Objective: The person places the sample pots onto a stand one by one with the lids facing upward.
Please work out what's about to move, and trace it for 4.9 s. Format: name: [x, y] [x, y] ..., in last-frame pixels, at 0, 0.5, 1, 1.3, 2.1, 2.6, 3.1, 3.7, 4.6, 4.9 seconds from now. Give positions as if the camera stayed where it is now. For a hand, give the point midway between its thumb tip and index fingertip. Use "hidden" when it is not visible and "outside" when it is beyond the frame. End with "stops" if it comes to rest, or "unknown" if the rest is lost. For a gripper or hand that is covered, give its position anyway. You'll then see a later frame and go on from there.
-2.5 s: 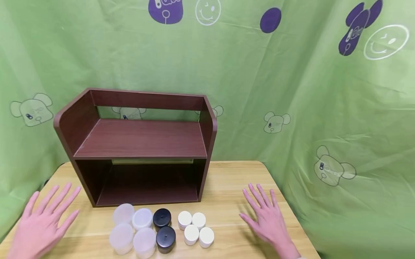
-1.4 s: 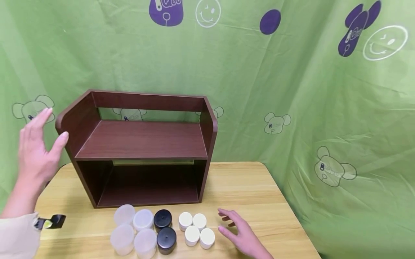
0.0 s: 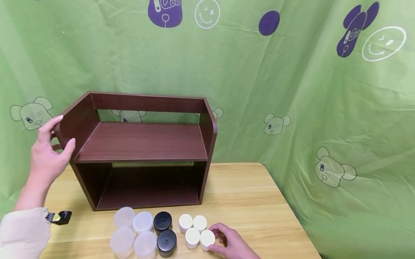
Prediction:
small white sample pot: [207, 240] [208, 239] [211, 233] [212, 229] [209, 211] [200, 190] [180, 165] [161, 141] [135, 117] [125, 113]
right hand: [218, 238] [219, 236] [222, 231] [223, 227] [221, 208] [213, 189] [194, 165] [174, 140] [147, 115] [138, 112]

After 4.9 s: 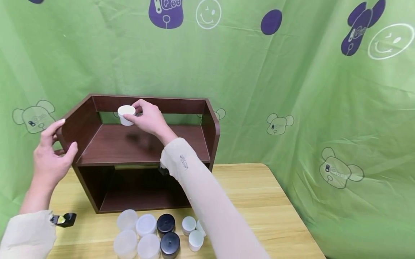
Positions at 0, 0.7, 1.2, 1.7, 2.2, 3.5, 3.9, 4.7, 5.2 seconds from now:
small white sample pot: [126, 115] [117, 121] [119, 127] stops
right hand: [139, 114] [130, 119] [132, 125] [132, 126] [132, 125] [145, 137] [165, 158] [210, 196] [217, 212]

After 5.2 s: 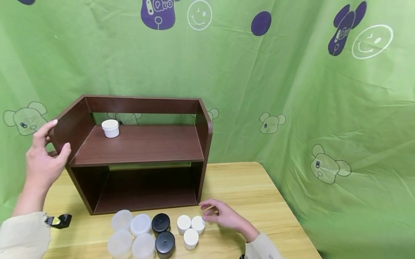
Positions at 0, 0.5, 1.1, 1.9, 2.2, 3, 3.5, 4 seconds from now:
small white sample pot: [198, 224] [198, 224] [197, 223] [197, 214] [195, 209] [180, 194] [173, 175] [159, 155]
right hand: [211, 210] [209, 219] [207, 221] [208, 211] [206, 206] [192, 191] [186, 174] [171, 154]

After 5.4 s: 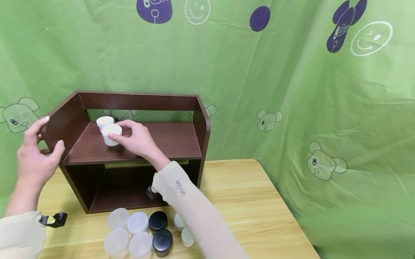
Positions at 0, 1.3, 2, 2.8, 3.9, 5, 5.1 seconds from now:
small white sample pot: [112, 135] [102, 137] [98, 137] stops
right hand: [124, 131] [114, 135] [113, 133] [118, 131] [163, 175] [188, 213] [188, 214]

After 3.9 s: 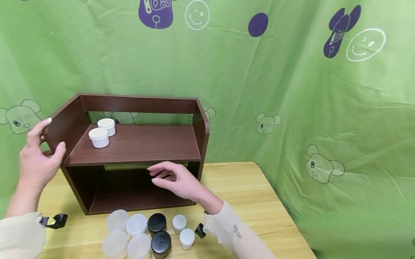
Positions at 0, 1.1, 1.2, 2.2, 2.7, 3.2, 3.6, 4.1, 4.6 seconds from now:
small white sample pot: [180, 224] [180, 224] [179, 223] [180, 220] [180, 214] [179, 211] [177, 208] [175, 202] [174, 195]
right hand: [162, 175] [187, 214] [187, 216] [188, 215] [187, 209] [187, 205] [186, 202] [184, 196] [183, 189]

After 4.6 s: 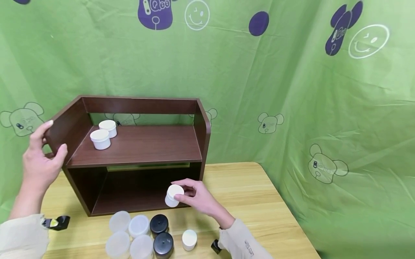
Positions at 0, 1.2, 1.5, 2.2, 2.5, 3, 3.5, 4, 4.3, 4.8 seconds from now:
small white sample pot: [174, 196] [155, 176] [149, 168] [135, 147] [128, 139] [126, 133] [126, 128] stops
right hand: [184, 189] [165, 171] [159, 163] [144, 142] [137, 134] [135, 128] [136, 121] stops

